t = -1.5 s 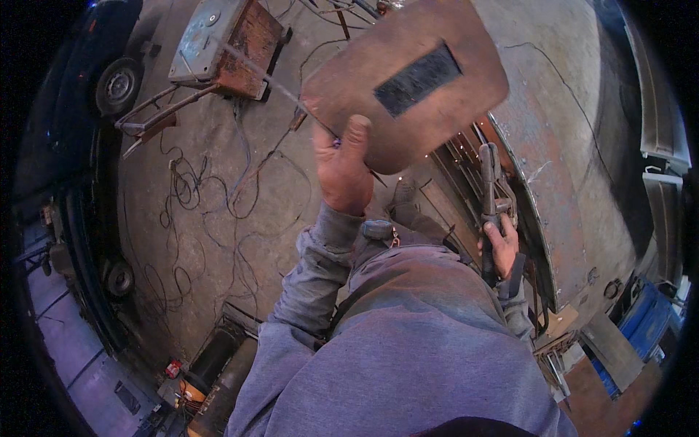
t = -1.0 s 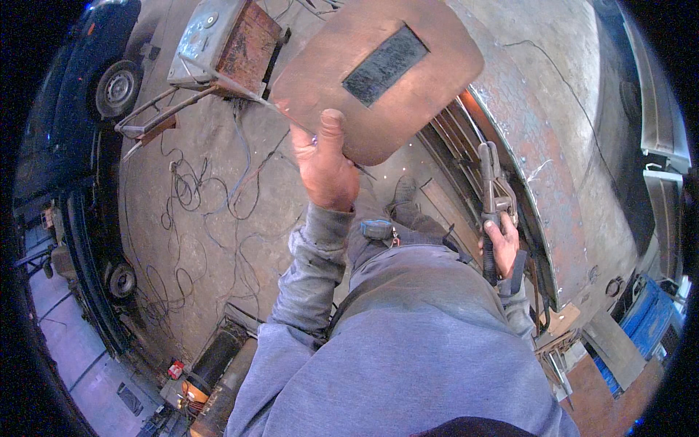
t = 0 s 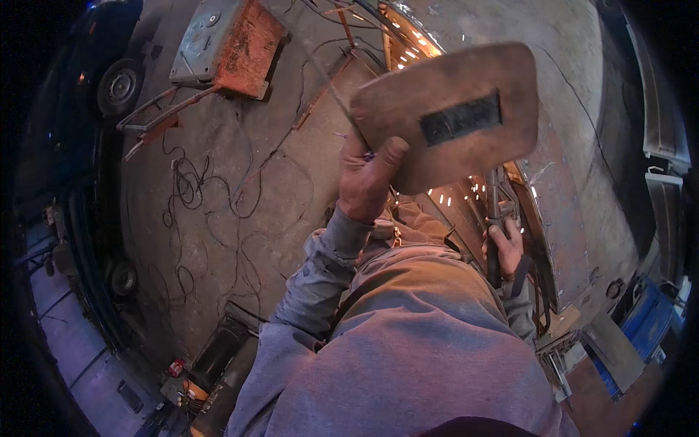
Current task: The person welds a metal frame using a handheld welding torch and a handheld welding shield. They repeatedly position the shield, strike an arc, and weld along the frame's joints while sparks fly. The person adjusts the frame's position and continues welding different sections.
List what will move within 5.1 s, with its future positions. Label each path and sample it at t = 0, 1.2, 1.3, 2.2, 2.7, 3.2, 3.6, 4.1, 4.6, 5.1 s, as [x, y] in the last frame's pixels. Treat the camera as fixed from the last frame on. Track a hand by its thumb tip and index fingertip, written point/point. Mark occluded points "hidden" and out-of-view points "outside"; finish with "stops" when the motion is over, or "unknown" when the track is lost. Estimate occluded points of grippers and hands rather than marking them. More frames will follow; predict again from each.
wooden welding shield with dark window: [448, 118] [464, 135] [464, 133] [465, 129] [425, 90] [387, 72] [464, 126] [464, 125] [463, 124] [377, 66]
spare welding rod: [344, 107] [349, 96] [349, 94] [354, 90] [305, 94] [273, 102] [352, 91] [352, 88] [352, 86] [260, 96]
left hand: [397, 142]/[384, 104] [409, 157]/[403, 117] [410, 156]/[403, 116] [414, 149]/[403, 105] [374, 124]/[358, 88] [336, 111]/[314, 82] [408, 148]/[399, 108] unknown

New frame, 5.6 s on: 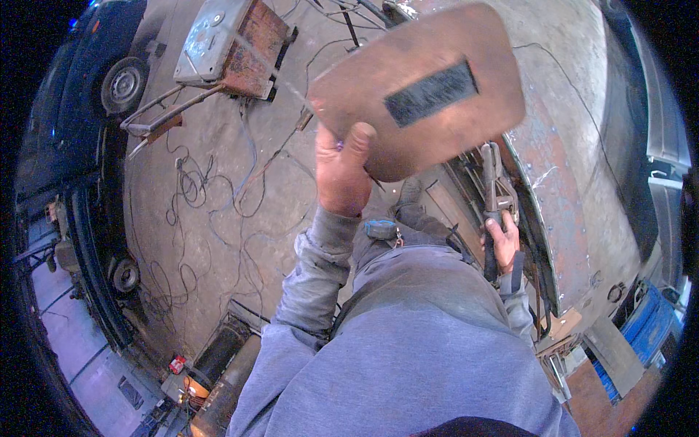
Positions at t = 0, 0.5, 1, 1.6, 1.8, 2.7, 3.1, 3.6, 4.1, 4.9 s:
wooden welding shield with dark window: [421, 94] [467, 135] [452, 121] [265, 52] [243, 37] outside [326, 0] outside outside outside
welding torch (electrode holder clamp): [496, 201] [495, 209] [496, 206] [463, 159] [446, 132] [442, 91] [441, 93] [442, 91] [443, 90] [435, 78]
spare welding rod: [300, 98] [358, 97] [341, 93] [189, 101] [170, 83] [216, 24] [242, 21] [243, 20] [247, 20] [223, 33]
left hand: [361, 124]/[349, 90] [413, 155]/[407, 114] [394, 140]/[389, 104] [224, 92]/[214, 84] [200, 78]/[198, 71] [260, 31]/[263, 21] [285, 28]/[290, 16] [284, 26]/[290, 13] [288, 27]/[292, 16] [261, 25]/[261, 16]
right hand: [489, 221]/[489, 215] [487, 220]/[488, 211] [489, 221]/[489, 212] [458, 188]/[461, 175] [440, 160]/[446, 150] [431, 95]/[442, 95] [428, 92]/[434, 93] [427, 90]/[432, 89] [427, 88]/[432, 89] [430, 92]/[439, 94]

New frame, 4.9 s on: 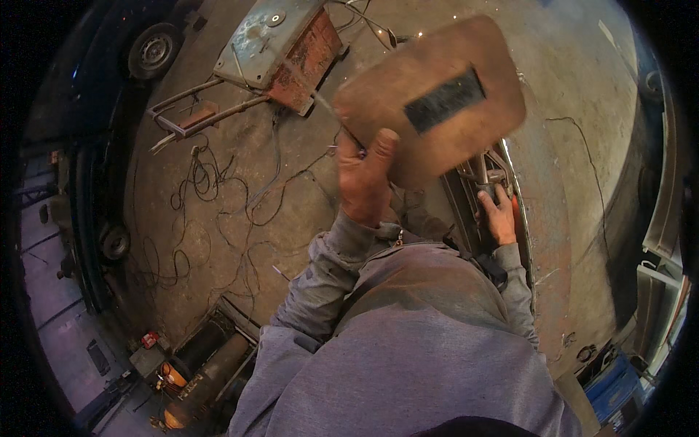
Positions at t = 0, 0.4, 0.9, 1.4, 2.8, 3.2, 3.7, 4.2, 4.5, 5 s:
wooden welding shield with dark window: [434, 102] [392, 79] [467, 133] [462, 130] [459, 127] [457, 126] [455, 123] [375, 68] [378, 70] [458, 125]
welding torch (electrode holder clamp): [488, 176] [487, 172] [493, 196] [493, 194] [492, 192] [492, 192] [492, 189] [486, 171] [486, 170] [491, 195]
spare welding rod: [330, 109] [287, 108] [366, 102] [363, 100] [361, 99] [360, 98] [358, 96] [276, 102] [278, 102] [358, 97]
left hand: [386, 132]/[376, 101] [347, 116]/[325, 88] [418, 150]/[412, 114] [414, 147]/[408, 112] [411, 145]/[406, 110] [410, 143]/[404, 110] [408, 141]/[402, 108] [333, 104]/[319, 80] [335, 106]/[318, 82] [408, 145]/[402, 109]

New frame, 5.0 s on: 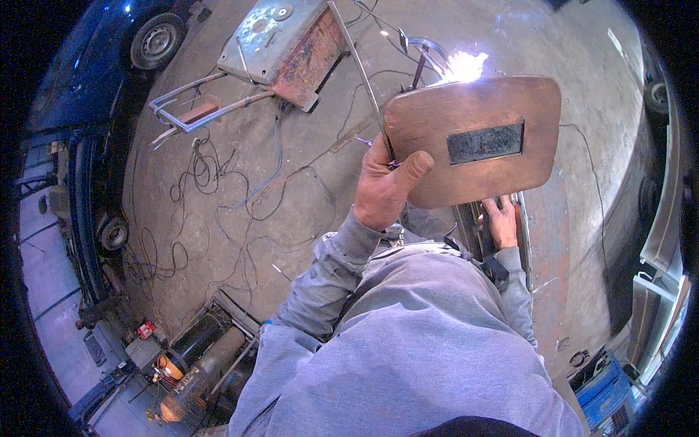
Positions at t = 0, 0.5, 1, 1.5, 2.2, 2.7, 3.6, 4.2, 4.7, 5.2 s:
wooden welding shield with dark window: [474, 141] [463, 133] [387, 91] [331, 149] [373, 180] [396, 142] [400, 119] [410, 156] [437, 184] [436, 182]
welding torch (electrode holder clamp): [496, 203] [494, 196] [486, 194] [458, 234] [465, 253] [456, 221] [451, 184] [456, 174] [456, 203] [454, 203]
spare welding rod: [374, 105] [362, 104] [288, 99] [269, 130] [325, 156] [357, 134] [369, 124] [378, 157] [411, 162] [408, 160]
left hand: [424, 159]/[418, 119] [414, 152]/[407, 115] [340, 115]/[326, 88] [304, 155]/[297, 142] [353, 185]/[347, 171] [382, 146]/[372, 136] [387, 125]/[381, 114] [398, 162]/[390, 147] [420, 181]/[422, 164] [418, 180]/[420, 161]
right hand: [486, 197]/[487, 191] [486, 196]/[488, 191] [478, 221]/[480, 212] [450, 258]/[455, 249] [458, 275]/[465, 267] [451, 238]/[459, 233] [446, 197]/[448, 194] [450, 187]/[458, 181] [455, 181]/[458, 175] [455, 182]/[458, 175]

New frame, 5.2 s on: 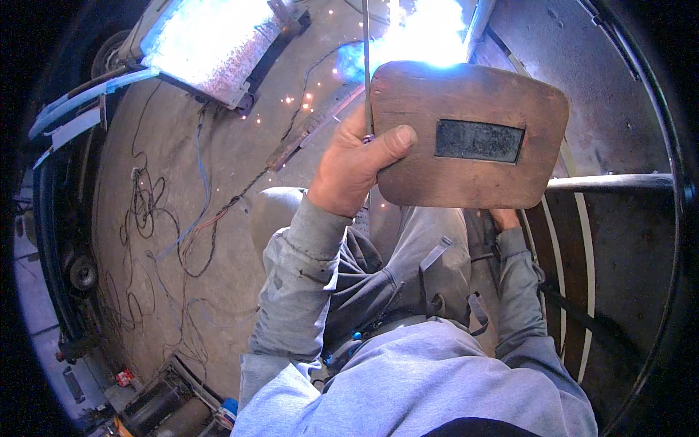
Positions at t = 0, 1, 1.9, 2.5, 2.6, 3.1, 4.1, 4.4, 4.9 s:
wooden welding shield with dark window: [470, 137] [472, 138] [423, 90] [480, 134] [481, 133] [481, 133] [473, 123] [365, 59] [469, 127]
welding torch (electrode holder clamp): [488, 222] [485, 219] [482, 171] [487, 218] [488, 219] [488, 219] [484, 210] [480, 159] [482, 214]
spare welding rod: [367, 79] [376, 80] [311, 73] [386, 79] [388, 79] [391, 79] [377, 77] [280, 96] [377, 82]
left hand: [412, 129]/[407, 89] [418, 132]/[414, 96] [370, 101]/[362, 80] [433, 130]/[426, 93] [433, 129]/[425, 94] [436, 129]/[429, 94] [424, 117]/[415, 83] [321, 77]/[317, 63] [423, 122]/[415, 90]
right hand: [484, 182]/[487, 170] [478, 177]/[480, 170] [477, 180]/[479, 178] [481, 184]/[486, 170] [482, 185]/[487, 171] [482, 185]/[487, 174] [478, 182]/[481, 183] [476, 181]/[478, 180] [479, 178]/[482, 171]

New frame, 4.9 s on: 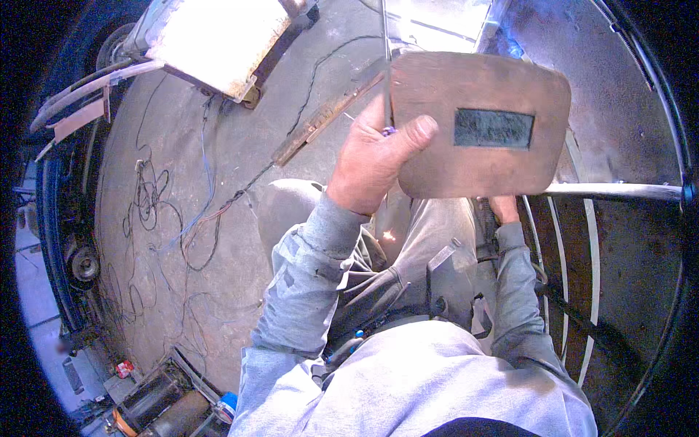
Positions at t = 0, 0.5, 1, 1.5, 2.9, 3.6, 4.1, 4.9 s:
wooden welding shield with dark window: [481, 126] [489, 130] [491, 134] [493, 134] [490, 134] [407, 72] [498, 149] hidden
welding torch (electrode holder clamp): [486, 213] [490, 216] [492, 219] [492, 220] [490, 213] [488, 162] [493, 229] [492, 226]
spare welding rod: [388, 74] [397, 75] [403, 78] [406, 80] [405, 82] [314, 89] [421, 92] hidden
left hand: [435, 118]/[426, 85] [444, 124]/[435, 87] [447, 127]/[439, 91] [451, 129]/[439, 91] [447, 123]/[443, 91] [358, 79]/[358, 64] [462, 145]/[458, 104] unknown

